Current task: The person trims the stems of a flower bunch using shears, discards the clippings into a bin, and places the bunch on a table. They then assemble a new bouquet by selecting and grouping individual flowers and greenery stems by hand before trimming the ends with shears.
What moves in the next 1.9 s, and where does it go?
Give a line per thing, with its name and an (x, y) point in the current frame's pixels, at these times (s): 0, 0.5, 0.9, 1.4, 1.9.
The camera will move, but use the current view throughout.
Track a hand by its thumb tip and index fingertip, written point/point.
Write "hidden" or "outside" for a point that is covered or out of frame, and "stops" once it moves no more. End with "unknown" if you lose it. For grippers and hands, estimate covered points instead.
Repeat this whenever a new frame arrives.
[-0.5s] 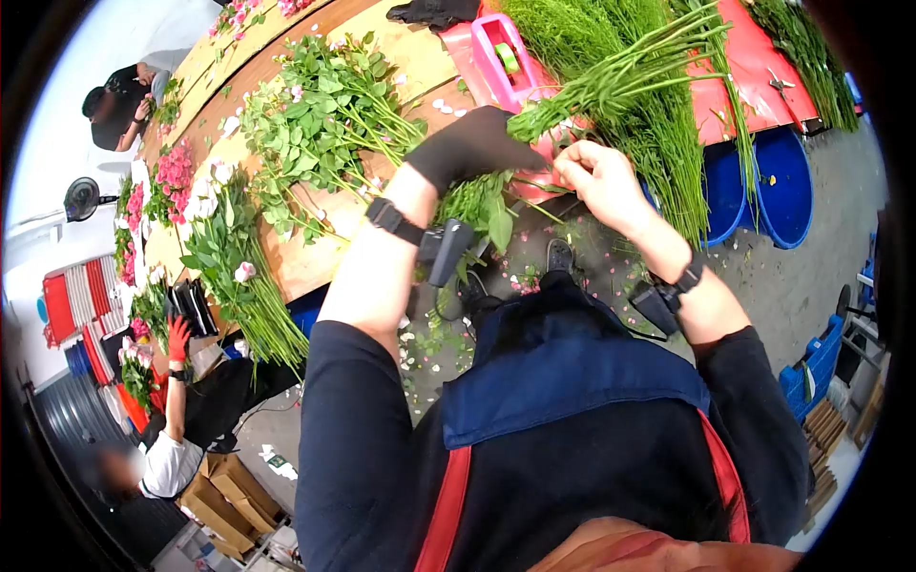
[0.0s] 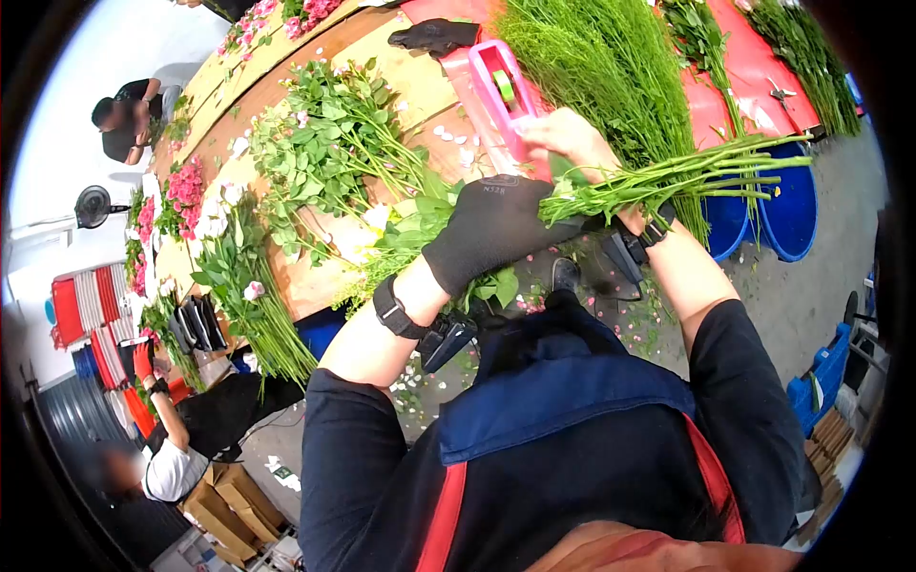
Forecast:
bouquet of flowers and greenery: (537, 212) (468, 151) (496, 220) (613, 252) (651, 239)
left hand: (574, 231)/(543, 197) (498, 150)/(478, 141) (548, 235)/(521, 214) (602, 260)/(579, 284) (629, 245)/(621, 253)
right hand: (547, 155)/(536, 136) (527, 182)/(529, 199) (606, 208)/(575, 204) (610, 260)/(600, 241) (632, 259)/(620, 229)

